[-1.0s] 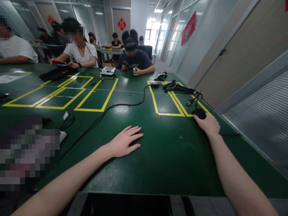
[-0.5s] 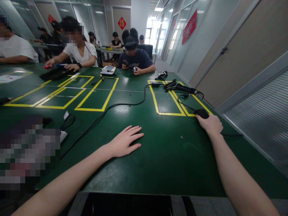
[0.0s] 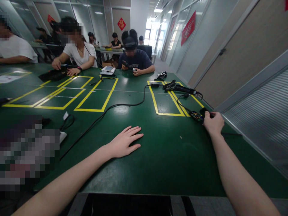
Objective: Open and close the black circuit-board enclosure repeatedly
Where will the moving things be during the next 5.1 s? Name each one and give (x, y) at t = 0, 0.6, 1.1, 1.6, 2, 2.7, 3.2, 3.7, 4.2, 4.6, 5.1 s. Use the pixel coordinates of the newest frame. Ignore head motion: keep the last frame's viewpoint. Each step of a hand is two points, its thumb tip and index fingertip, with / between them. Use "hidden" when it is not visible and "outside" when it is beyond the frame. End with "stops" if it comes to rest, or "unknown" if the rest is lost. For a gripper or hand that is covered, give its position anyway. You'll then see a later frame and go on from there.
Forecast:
black enclosure lid: (204, 112) hidden hidden hidden hidden hidden (139, 123) stops
black enclosure base: (197, 118) (197, 118) (195, 117) (187, 117) (143, 151) (139, 135) stops
circuit board with black power cord: (196, 115) (201, 114) (205, 115) (193, 116) (145, 143) (144, 148) (146, 143) (139, 140) (139, 139) (139, 136) (139, 134)
left hand: (140, 146)/(144, 136) (140, 146)/(144, 136) (140, 146)/(144, 136) (141, 146)/(145, 136) (142, 147)/(144, 136) (135, 153)/(145, 136) (136, 153)/(143, 135) (141, 144)/(142, 135) (131, 139)/(138, 131) (131, 135)/(136, 133) (131, 133)/(133, 132)
right hand: (206, 113)/(206, 114) (199, 112)/(203, 111) (200, 111)/(207, 109) (185, 117)/(188, 115) (146, 146)/(141, 140) (145, 153)/(141, 146) (147, 148)/(142, 141) (142, 142)/(136, 137) (140, 145)/(136, 136) (144, 141)/(136, 131) (144, 138)/(137, 128)

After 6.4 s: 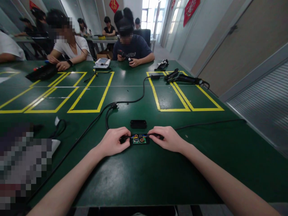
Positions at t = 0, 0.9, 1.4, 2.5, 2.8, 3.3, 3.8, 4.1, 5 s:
black enclosure lid: (139, 124) (139, 124) (139, 124) (141, 128) (140, 129) (141, 137) (141, 137) (140, 135) (140, 138)
left hand: (128, 140)/(129, 140) (130, 138)/(131, 139) (133, 136)/(132, 138) (132, 130)/(133, 124) (131, 129)/(132, 124) (130, 127)/(134, 132) (137, 144)/(137, 138) (138, 140)/(137, 134) (140, 143)/(140, 133)
right hand: (150, 137)/(149, 138) (151, 134)/(152, 139) (150, 134)/(151, 137) (147, 131)/(144, 125) (147, 131)/(144, 125) (148, 131)/(145, 134) (148, 132)/(145, 136) (146, 140)/(140, 133) (142, 143)/(141, 135)

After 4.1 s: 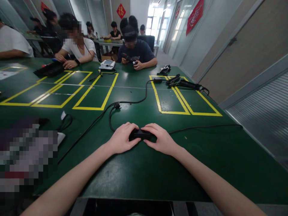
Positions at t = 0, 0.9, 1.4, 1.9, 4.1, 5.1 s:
black enclosure lid: (141, 133) (141, 136) (142, 134) (142, 134) (212, 113) hidden
black enclosure base: (142, 137) (141, 140) (142, 138) (142, 138) (210, 117) (206, 116)
left hand: (138, 139)/(138, 133) (141, 142)/(141, 132) (142, 140)/(137, 135) (141, 138)/(138, 136) (140, 145)/(143, 142) (140, 146)/(143, 141)
right hand: (146, 139)/(141, 132) (143, 141)/(142, 134) (143, 140)/(140, 130) (143, 142)/(139, 131) (205, 114)/(215, 108) (202, 116)/(207, 112)

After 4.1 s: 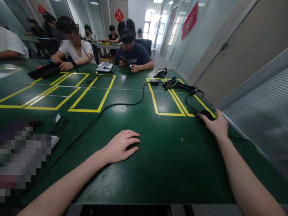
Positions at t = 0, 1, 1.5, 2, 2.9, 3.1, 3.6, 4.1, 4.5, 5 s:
black enclosure lid: (207, 115) hidden hidden hidden (139, 131) stops
black enclosure base: (205, 118) (201, 117) (201, 117) (186, 127) (139, 156) stops
circuit board with black power cord: hidden (204, 115) (213, 114) (191, 123) (140, 144) (139, 144) (139, 142) (138, 144) (137, 141) (138, 141)
left hand: (137, 148)/(140, 144) (136, 148)/(140, 144) (137, 148)/(141, 144) (136, 148)/(140, 144) (137, 149)/(142, 139) (137, 149)/(140, 140) (136, 151)/(141, 133) (140, 151)/(141, 132) (133, 142)/(135, 138) (131, 142)/(133, 140)
right hand: (200, 115)/(209, 110) (197, 117)/(203, 114) (205, 115)/(210, 113) unknown

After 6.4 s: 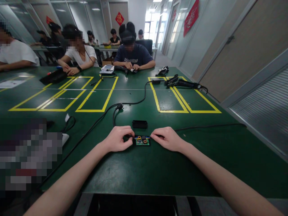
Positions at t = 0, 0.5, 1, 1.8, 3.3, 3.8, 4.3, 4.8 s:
left hand: (130, 138)/(133, 139) (130, 137)/(131, 137) (131, 135)/(130, 138) (133, 135)/(131, 138) (133, 131)/(137, 129) (133, 131)/(137, 121) (133, 128)/(136, 123) (133, 130)/(137, 125)
right hand: (150, 135)/(152, 140) (149, 134)/(149, 139) (149, 133)/(151, 139) (148, 134)/(151, 139) (148, 130)/(144, 124) (149, 131)/(146, 123) (150, 129)/(145, 124) (150, 131)/(144, 125)

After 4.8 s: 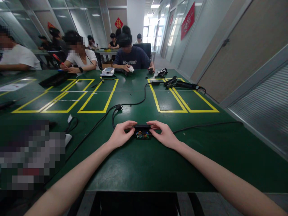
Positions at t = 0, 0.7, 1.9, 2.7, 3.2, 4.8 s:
black enclosure lid: (143, 127) (142, 133) (144, 137) (142, 135) (143, 133) hidden
left hand: (134, 129)/(138, 125) (137, 134)/(140, 132) (142, 140)/(144, 132) (143, 136)/(144, 135) (143, 139)/(140, 132) (141, 140)/(144, 139)
right hand: (150, 131)/(145, 125) (147, 134)/(146, 133) (143, 141)/(144, 134) (146, 139)/(140, 131) (145, 140)/(143, 131) unknown

